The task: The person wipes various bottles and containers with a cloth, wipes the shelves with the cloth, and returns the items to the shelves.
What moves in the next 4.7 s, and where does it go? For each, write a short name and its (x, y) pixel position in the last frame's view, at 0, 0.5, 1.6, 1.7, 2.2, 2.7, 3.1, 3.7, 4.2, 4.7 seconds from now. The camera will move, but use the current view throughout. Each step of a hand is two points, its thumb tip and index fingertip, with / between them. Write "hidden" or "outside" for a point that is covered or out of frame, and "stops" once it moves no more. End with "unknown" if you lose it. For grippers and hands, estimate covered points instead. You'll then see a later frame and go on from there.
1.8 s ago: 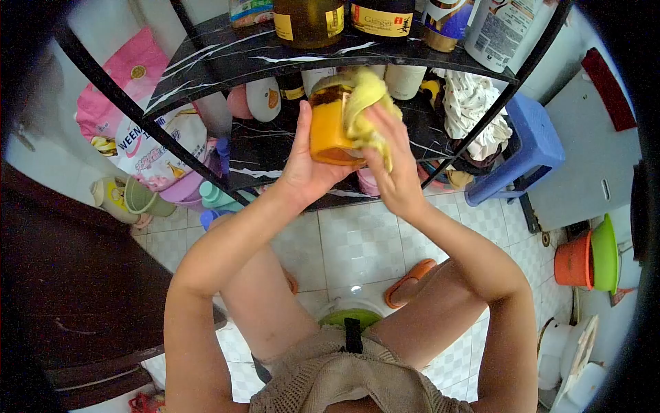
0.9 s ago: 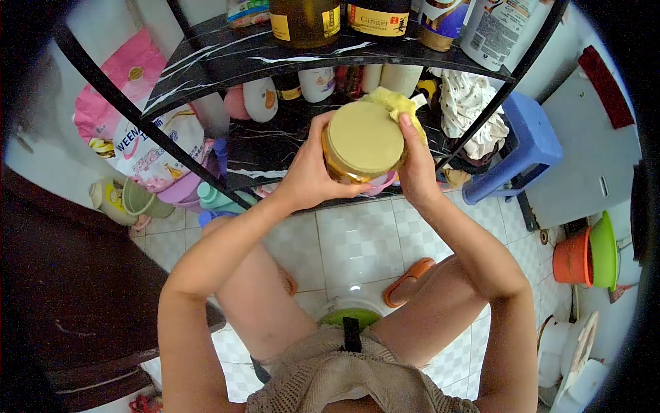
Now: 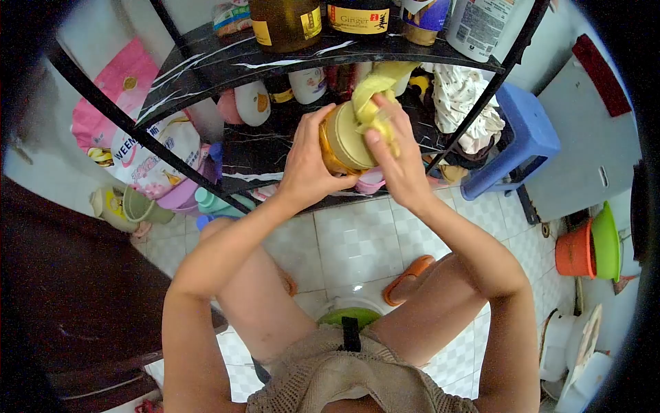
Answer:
yellow cloth: (378, 98) (359, 172) (374, 130) (398, 169) (360, 129) (383, 117) (369, 123) (367, 175) (353, 177) (348, 179)
amber jar with gold lid: (349, 139) (318, 119) (356, 160) (357, 157) (342, 150) (354, 155) (351, 162) (255, 129) (250, 132) (250, 132)
brown bottle with white pump: (286, 22) (286, 22) (286, 22) (286, 22) (286, 22) (286, 22) (286, 22) (286, 22) (286, 22) outside
left hand: (359, 170)/(333, 106) (332, 150)/(290, 99) (361, 194)/(343, 127) (358, 194)/(338, 125) (352, 183)/(326, 120) (359, 191)/(338, 122) (355, 199)/(337, 135) (264, 144)/(238, 123) (288, 134)/(292, 115) (313, 14)/outside
right hand: (371, 134)/(373, 103) (357, 199)/(359, 181) (382, 126)/(370, 114) (388, 130)/(381, 130) (368, 142)/(363, 110) (405, 115)/(388, 99) (374, 126)/(358, 120) (374, 139)/(359, 148) (356, 145)/(343, 154) (350, 147)/(338, 157)

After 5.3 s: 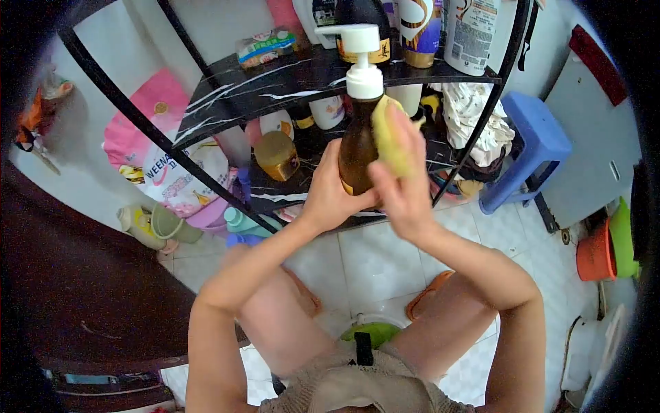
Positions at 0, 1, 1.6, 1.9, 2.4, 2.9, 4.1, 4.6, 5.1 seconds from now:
yellow cloth: (390, 134) (432, 142) (422, 154) (443, 144) (418, 145) (451, 135) (474, 121) (422, 143) (413, 145)
brown bottle with white pump: (360, 145) (388, 196) (393, 205) (390, 203) (387, 208) (387, 206) (385, 200) stops
left hand: (382, 190)/(360, 141) (395, 232)/(378, 192) (397, 242)/(381, 195) (395, 241)/(380, 194) (390, 242)/(370, 198) (391, 240)/(369, 197) (394, 228)/(370, 193) stops
right hand: (378, 164)/(391, 114) (463, 131)/(438, 121) (420, 143)/(406, 144) (454, 119)/(445, 118) (427, 145)/(413, 129) (471, 104)/(458, 103) (504, 105)/(492, 98) (451, 113)/(443, 106) (434, 119)/(419, 120)

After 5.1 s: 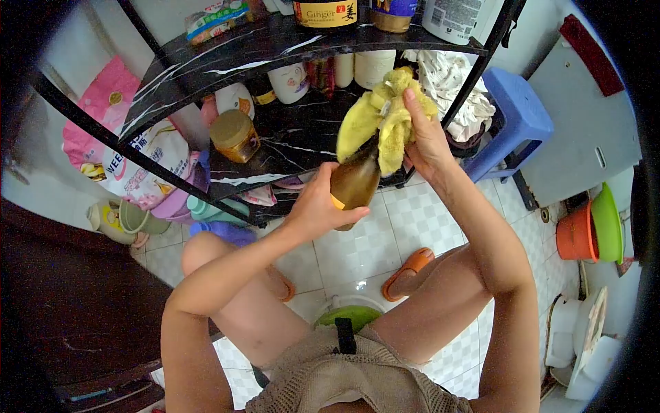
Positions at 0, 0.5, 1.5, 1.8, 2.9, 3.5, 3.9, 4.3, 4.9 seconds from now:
yellow cloth: (384, 119) (436, 94) (394, 128) (362, 151) (361, 179) (370, 138) (368, 151) (350, 161) (349, 163)
brown bottle with white pump: (356, 179) (365, 180) (348, 161) (346, 172) (330, 142) (351, 163) (336, 142) (281, 112) (285, 110)
left hand: (364, 210)/(338, 168) (369, 215)/(353, 172) (361, 181)/(345, 149) (361, 198)/(341, 157) (350, 166)/(318, 130) (364, 195)/(333, 143) (351, 161)/(329, 138) (302, 126)/(264, 111) (298, 131)/(269, 115)
right hand: (409, 91)/(391, 92) (461, 82)/(433, 69) (412, 95)/(384, 97) (356, 128)/(355, 124) (361, 155)/(337, 161) (364, 132)/(355, 138) (368, 124)/(352, 136) (360, 130)/(345, 142) (356, 135)/(343, 147)

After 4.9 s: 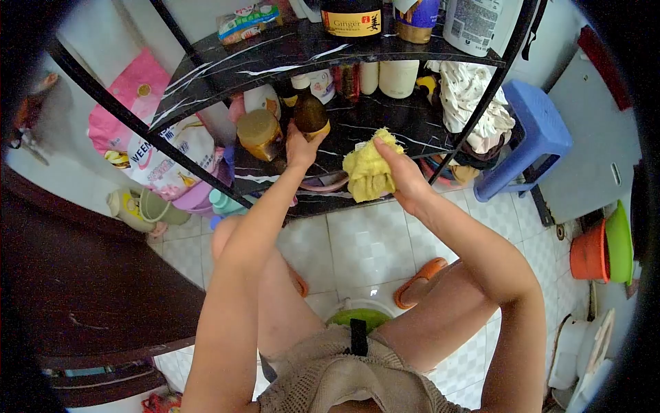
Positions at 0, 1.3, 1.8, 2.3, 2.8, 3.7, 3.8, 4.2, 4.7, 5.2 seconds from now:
yellow cloth: (370, 167) (376, 163) (401, 142) (392, 133) (373, 133) (390, 151) (388, 153) (368, 146) (387, 170) (368, 195)
soap bar in colorful wrapper: (250, 23) (252, 33) (368, 124) (365, 164) (336, 142) (361, 166) (361, 164) (324, 140) (352, 151) (357, 151)
left hand: (322, 134)/(295, 117) (254, 50)/(236, 28) (370, 156)/(344, 109) (368, 153)/(369, 145) (341, 138)/(341, 137) (357, 149)/(354, 145) (355, 146)/(356, 148) (324, 129)/(320, 130) (336, 134)/(351, 136) (337, 132)/(353, 139)
right hand: (378, 140)/(365, 152) (387, 134)/(371, 145) (416, 113)/(375, 107) (375, 135)/(368, 140) (356, 166)/(369, 132) (377, 134)/(361, 142) (375, 135)/(360, 145) (364, 149)/(354, 152) (384, 139)/(373, 147) (385, 138)/(349, 147)

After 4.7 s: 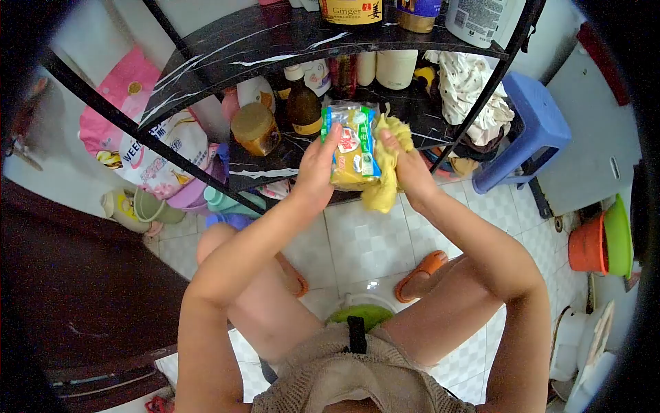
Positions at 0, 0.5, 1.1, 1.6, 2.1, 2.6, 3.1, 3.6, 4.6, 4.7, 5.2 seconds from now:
yellow cloth: (388, 163) (369, 190) (380, 181) (447, 135) (459, 132) (439, 126) (417, 113) (473, 105) (419, 128) (426, 110) (422, 115)
soap bar in colorful wrapper: (352, 145) (357, 144) (343, 145) (348, 132) (387, 110) (397, 116) (385, 109) stops
black Ginger pump bottle: (352, 10) (352, 10) (352, 10) (352, 10) (352, 10) (352, 10) outside (389, 88) (372, 154) (378, 160) (381, 189)
left hand: (335, 126)/(350, 128) (336, 125)/(352, 132) (333, 129)/(341, 143) (347, 127)/(345, 126) (388, 105)/(380, 105) (391, 107)/(376, 96) outside (419, 134)/(369, 62) (386, 185)/(353, 129) (393, 194)/(361, 136) (372, 197)/(400, 178)
right hand: (385, 132)/(373, 140) (386, 130)/(349, 140) (372, 156)/(368, 160) (454, 108)/(445, 112) (463, 108)/(457, 110) (431, 119)/(432, 121) (402, 129)/(408, 124) (465, 140)/(446, 118) (385, 124)/(384, 130) (396, 108)/(394, 120) (435, 81)/(389, 88)

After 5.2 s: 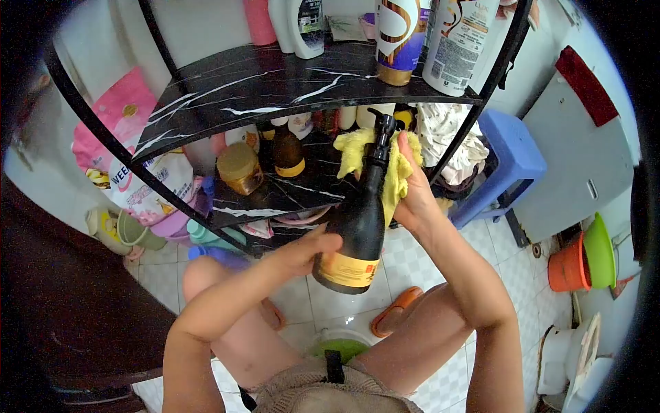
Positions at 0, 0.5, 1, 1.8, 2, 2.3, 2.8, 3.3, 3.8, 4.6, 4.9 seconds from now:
yellow cloth: (394, 165) (397, 157) (401, 151) (409, 149) (403, 151) (410, 151) (406, 145) (339, 188) (357, 185) (354, 236) (344, 238)
black Ginger pump bottle: (355, 232) (359, 215) (360, 224) (344, 238) (348, 244) (354, 243) (353, 228) (315, 197) (337, 216) stops
left hand: (345, 243)/(372, 222) (373, 243)/(360, 199) (369, 258)/(361, 204) (314, 215)/(378, 234) (319, 225)/(379, 240) (341, 240)/(364, 231) (348, 226)/(364, 221) (296, 171)/(325, 179) (331, 191)/(335, 192) (320, 181)/(335, 185) (324, 186)/(333, 194)
right hand: (408, 133)/(365, 139) (400, 137)/(385, 139) (397, 135)/(388, 136) (448, 118)/(397, 119) (440, 117)/(404, 121) (424, 120)/(412, 122) (393, 138)/(389, 143) (318, 233)/(324, 208) (340, 196)/(341, 179) (340, 190)/(335, 186) (357, 175)/(334, 190)

